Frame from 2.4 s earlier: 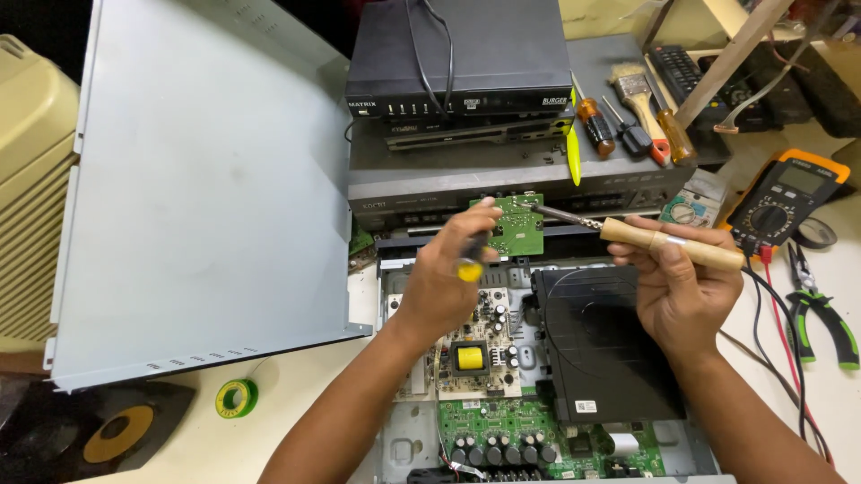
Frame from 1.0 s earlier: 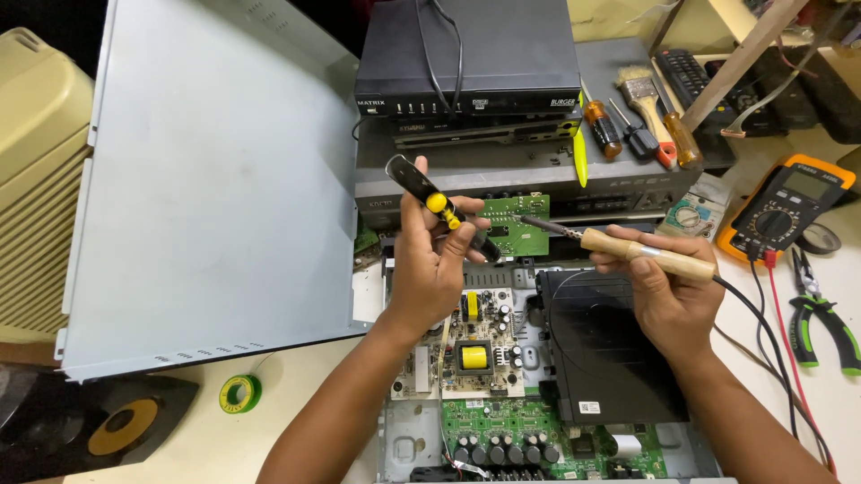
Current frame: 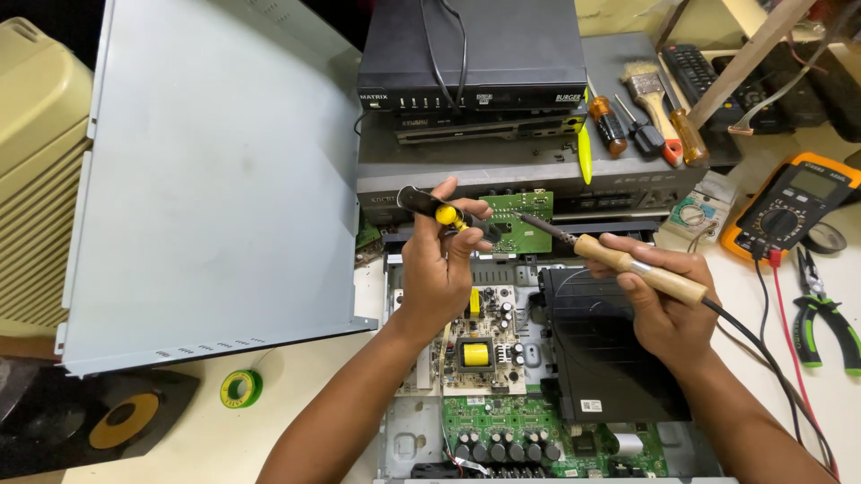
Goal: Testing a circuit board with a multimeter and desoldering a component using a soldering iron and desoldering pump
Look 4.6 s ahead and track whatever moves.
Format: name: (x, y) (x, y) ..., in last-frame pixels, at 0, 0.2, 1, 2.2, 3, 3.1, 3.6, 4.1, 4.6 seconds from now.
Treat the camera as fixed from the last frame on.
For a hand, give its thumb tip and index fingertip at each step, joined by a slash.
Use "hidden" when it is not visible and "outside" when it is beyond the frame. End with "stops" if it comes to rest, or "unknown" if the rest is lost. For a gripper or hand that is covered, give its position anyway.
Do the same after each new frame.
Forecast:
wooden-handled soldering iron: (612, 257) (612, 256) (611, 260) (633, 252) (625, 260) (620, 259) (616, 260) stops
black and yellow desoldering pump: (452, 218) (452, 219) (451, 220) (463, 221) (418, 196) (403, 189) (427, 202) stops
left hand: (471, 227)/(457, 184) (472, 226)/(457, 186) (469, 227)/(456, 186) (482, 230)/(475, 209) (443, 200)/(351, 150) (424, 188)/(299, 151) (446, 212)/(376, 139) (451, 214)/(425, 175) (453, 210)/(425, 156)
right hand: (629, 280)/(642, 257) (628, 281)/(640, 261) (625, 284)/(635, 263) (652, 276)/(666, 256) (641, 280)/(653, 259) (637, 280)/(648, 259) (632, 281)/(642, 260) stops

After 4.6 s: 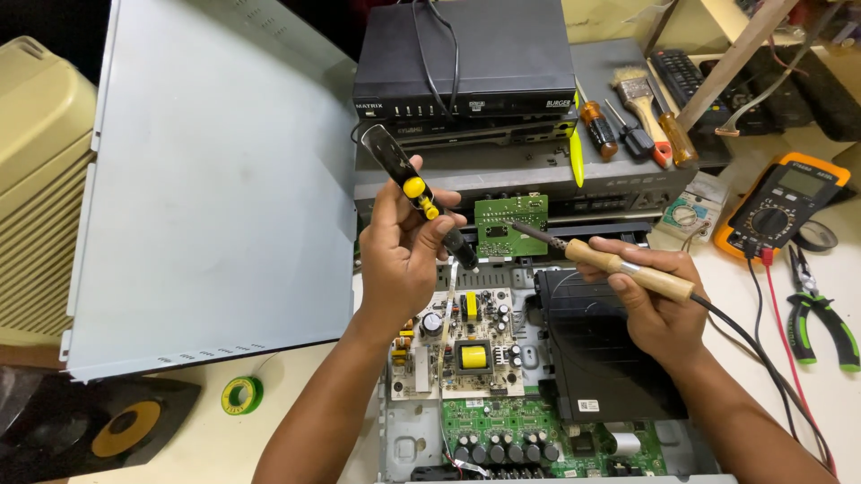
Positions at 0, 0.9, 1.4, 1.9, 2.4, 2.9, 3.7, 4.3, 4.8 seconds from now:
wooden-handled soldering iron: (603, 261) (601, 261) (621, 257) (620, 258) (619, 260) (610, 260) stops
black and yellow desoldering pump: (425, 202) (431, 201) (452, 211) (460, 218) (474, 235) (443, 208) (446, 219) (423, 201) (408, 193)
left hand: (447, 214)/(419, 162) (445, 211)/(441, 190) (466, 219)/(469, 196) (477, 230)/(476, 204) (492, 240)/(493, 214) (460, 217)/(383, 151) (459, 228)/(445, 221) (440, 208)/(410, 179) (409, 199)/(379, 159)
right hand: (619, 280)/(627, 257) (616, 282)/(626, 261) (640, 279)/(652, 262) (640, 279)/(652, 262) (639, 281)/(651, 263) (626, 280)/(635, 259) stops

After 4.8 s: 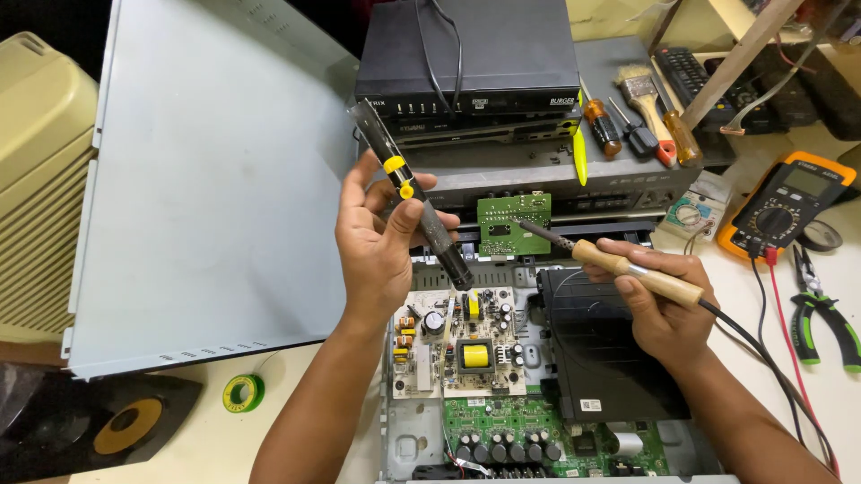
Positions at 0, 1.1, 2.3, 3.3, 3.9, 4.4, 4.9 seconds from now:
wooden-handled soldering iron: (609, 261) (610, 262) (627, 259) (619, 263) (613, 260) stops
black and yellow desoldering pump: (410, 191) (438, 203) (474, 242) (424, 203) (437, 201) (442, 204) (446, 206)
left hand: (412, 196)/(382, 156) (441, 204)/(449, 199) (496, 247)/(495, 219) (439, 219)/(411, 176) (450, 213)/(404, 152) (460, 217)/(453, 189) (464, 217)/(454, 198)
right hand: (625, 282)/(636, 261) (623, 283)/(636, 261) (643, 278)/(658, 260) (639, 284)/(648, 263) (630, 280)/(641, 260) stops

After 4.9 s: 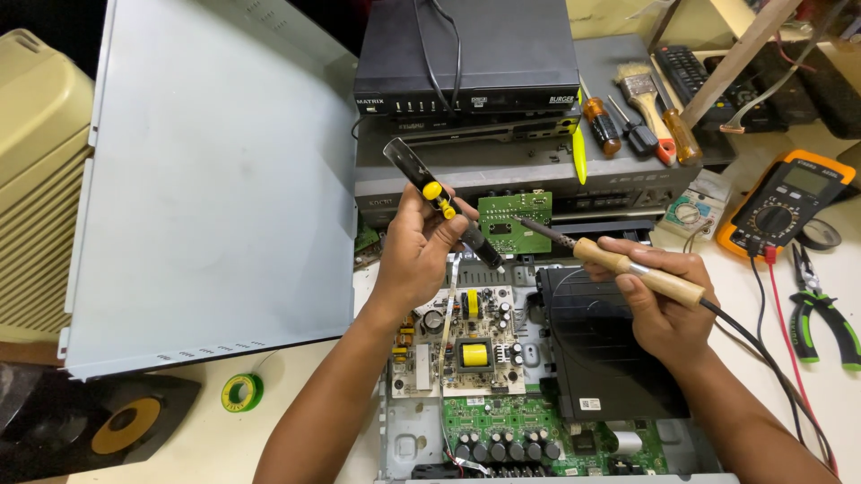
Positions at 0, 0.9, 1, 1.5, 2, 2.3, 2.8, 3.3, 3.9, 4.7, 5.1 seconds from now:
black and yellow desoldering pump: (444, 204) (431, 198) (431, 198) (436, 201) (447, 205) (461, 220) (427, 194) (442, 209) (433, 196) (443, 199) (447, 201)
left hand: (463, 215)/(453, 196) (439, 202)/(432, 188) (437, 201)/(433, 189) (450, 208)/(446, 192) (462, 214)/(457, 195) (476, 234)/(480, 210) (443, 203)/(348, 147) (446, 216)/(437, 213) (444, 204)/(385, 145) (454, 209)/(443, 173) (459, 210)/(450, 179)

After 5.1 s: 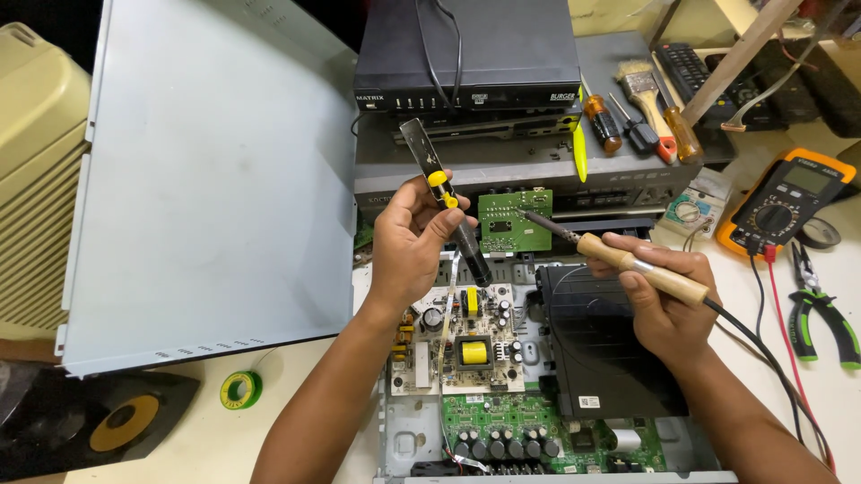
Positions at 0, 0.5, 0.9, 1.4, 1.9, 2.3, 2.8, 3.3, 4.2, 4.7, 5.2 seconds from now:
black and yellow desoldering pump: (447, 199) (448, 200) (447, 200) (447, 198) (436, 194) (433, 195) (433, 196) (445, 204) (411, 183) (408, 182) (419, 188)
left hand: (459, 208)/(450, 177) (459, 208)/(456, 185) (457, 208)/(454, 186) (457, 207)/(454, 185) (441, 198)/(443, 181) (439, 197)/(439, 184) (445, 202)/(444, 186) (461, 212)/(459, 194) (428, 188)/(387, 143) (436, 205)/(339, 128) (439, 209)/(414, 161)

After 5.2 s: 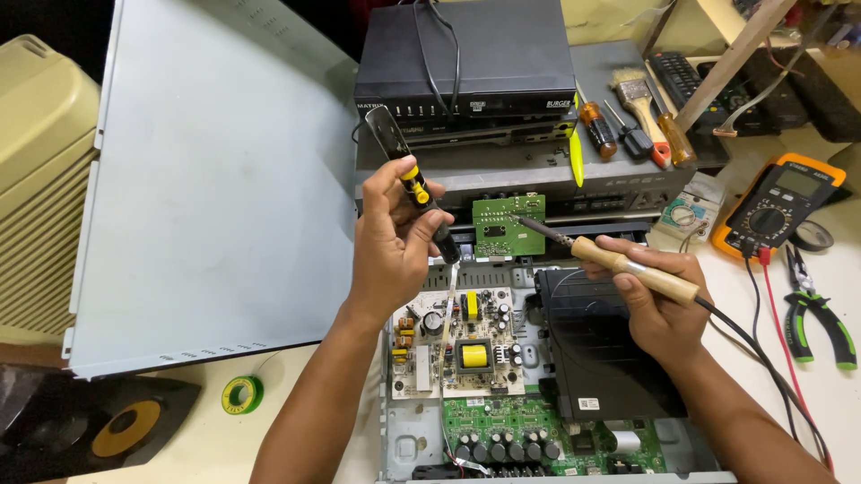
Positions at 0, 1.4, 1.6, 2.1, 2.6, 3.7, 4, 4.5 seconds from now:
black and yellow desoldering pump: (418, 192) (459, 219) (456, 218) (455, 216) (444, 210) (503, 246) (429, 201) (431, 222)
left hand: (438, 213)/(413, 167) (477, 235)/(452, 196) (474, 232)/(449, 194) (473, 233)/(448, 195) (456, 215)/(441, 193) (484, 240)/(508, 222) (443, 204)/(432, 191) (450, 227)/(438, 211)

